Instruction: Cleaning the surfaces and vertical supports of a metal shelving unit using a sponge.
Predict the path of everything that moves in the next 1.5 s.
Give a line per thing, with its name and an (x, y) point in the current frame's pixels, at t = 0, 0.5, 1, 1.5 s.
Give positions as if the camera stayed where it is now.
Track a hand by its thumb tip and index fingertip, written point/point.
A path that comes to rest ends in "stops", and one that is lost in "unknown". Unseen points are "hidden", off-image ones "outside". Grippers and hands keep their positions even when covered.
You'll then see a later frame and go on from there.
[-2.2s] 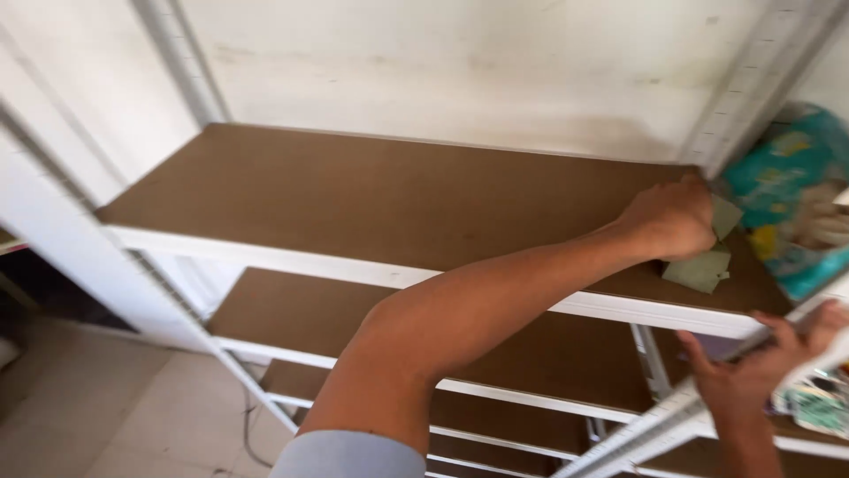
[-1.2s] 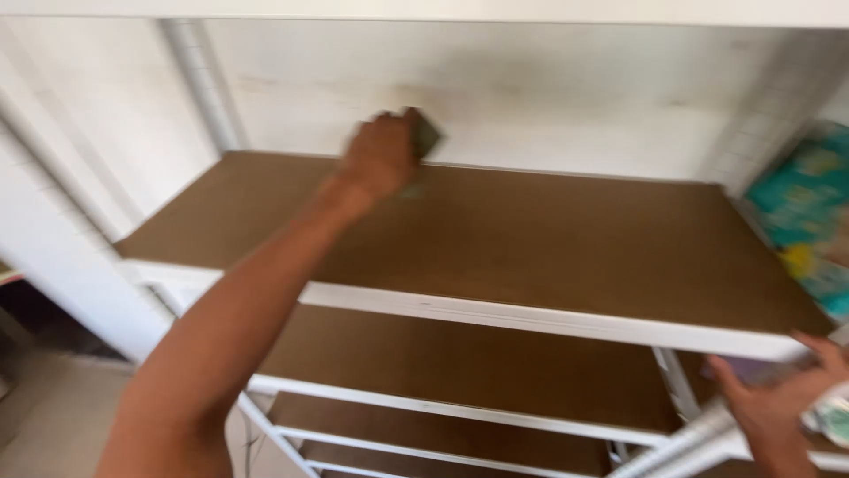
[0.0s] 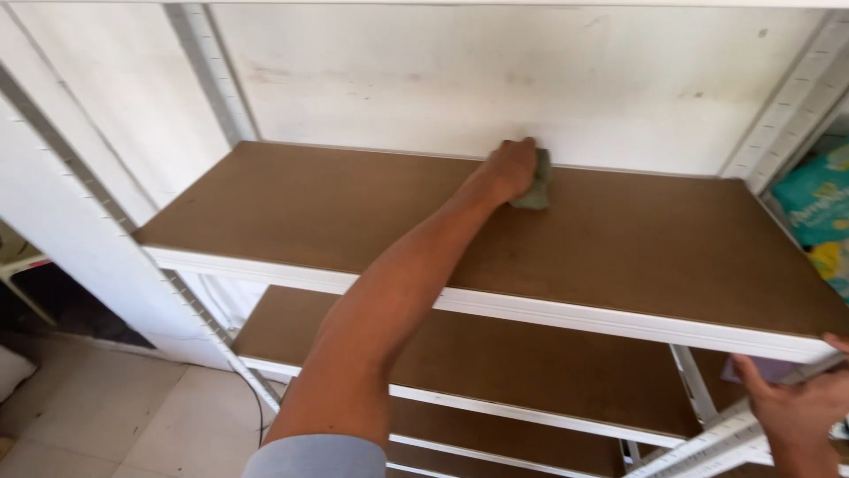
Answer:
green sponge: (536, 181) (299, 166) (196, 139) (784, 171)
left hand: (532, 167)/(527, 163) (284, 155)/(288, 150) (230, 116)/(217, 107) (778, 169)/(807, 132)

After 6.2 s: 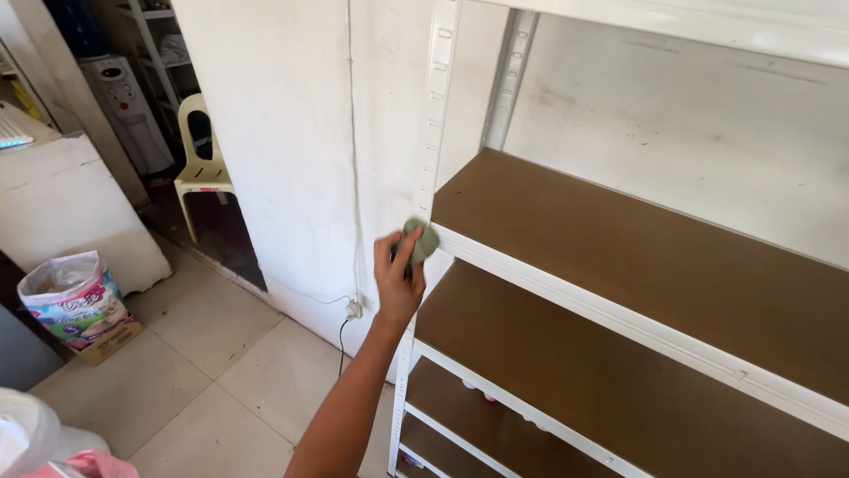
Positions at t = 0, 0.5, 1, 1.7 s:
green sponge: (419, 240) (402, 99) (618, 157) (461, 7)
left hand: (416, 246)/(421, 222) (404, 119)/(390, 78) (601, 177)/(623, 125) (391, 12)/outside

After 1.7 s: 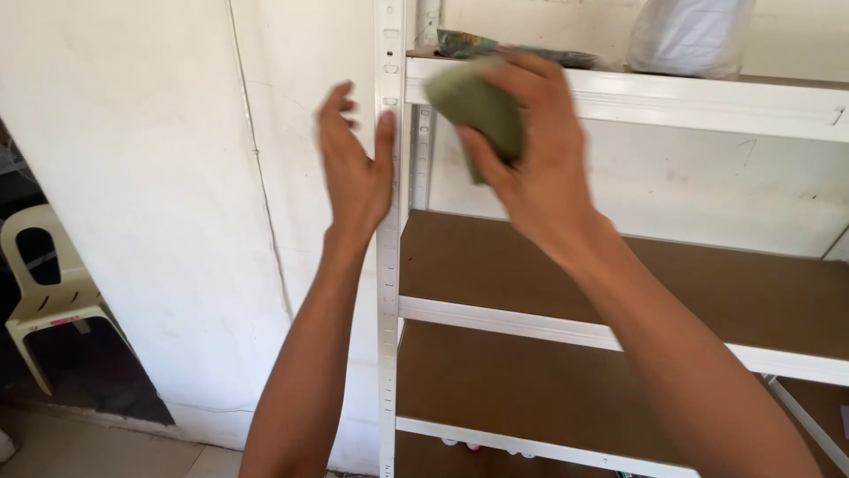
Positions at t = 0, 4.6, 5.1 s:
green sponge: (478, 112) outside (771, 386)
right hand: (468, 133)/(495, 75) outside (765, 395)/(783, 378)

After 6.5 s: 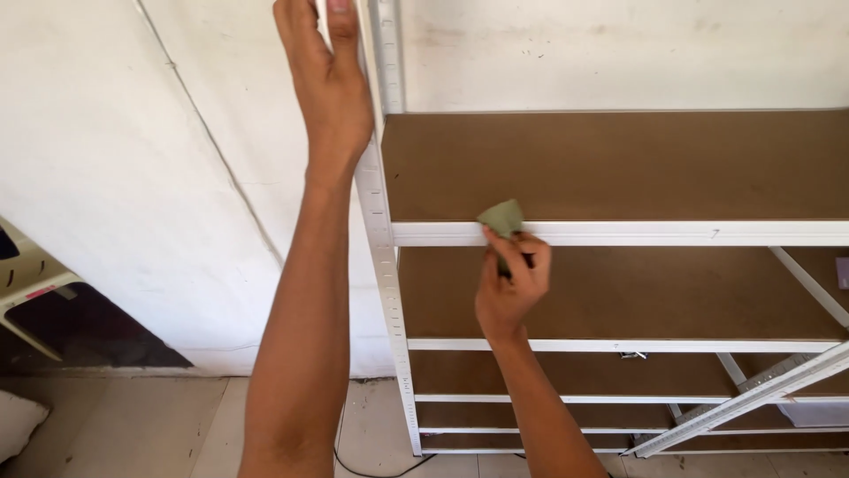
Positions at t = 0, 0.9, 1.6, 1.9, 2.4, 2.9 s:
green sponge: (503, 226) (374, 215) (361, 165) (379, 134) (381, 271) (400, 323)
left hand: (338, 11)/outside (354, 13)/(362, 42) (356, 5)/(363, 7) (340, 99)/(326, 66) (377, 289)/(377, 262) (419, 329)/(391, 323)
right hand: (490, 249)/(485, 234) (383, 234)/(367, 209) (388, 190)/(351, 159) (385, 141)/(370, 113) (387, 280)/(379, 268) (453, 350)/(428, 324)

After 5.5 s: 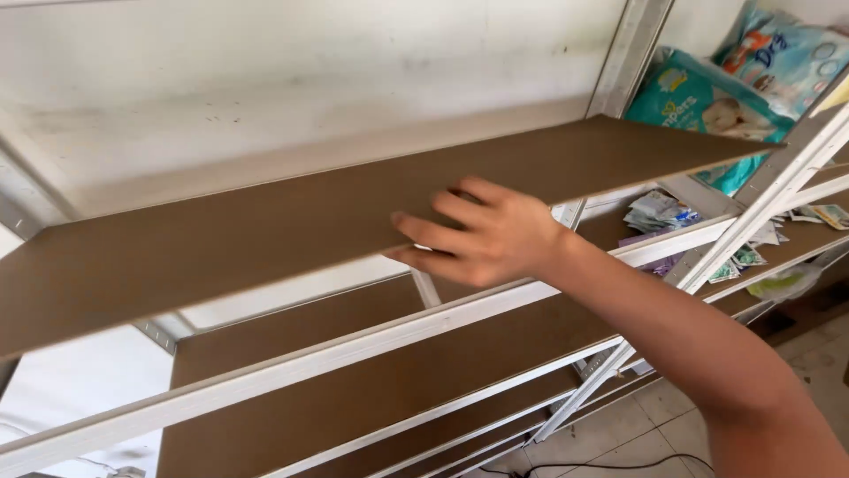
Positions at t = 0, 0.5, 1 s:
brown shelf board: (385, 202) (397, 137) (354, 137)
right hand: (407, 245)/(411, 246) (374, 92)/(361, 88) (379, 123)/(338, 76)

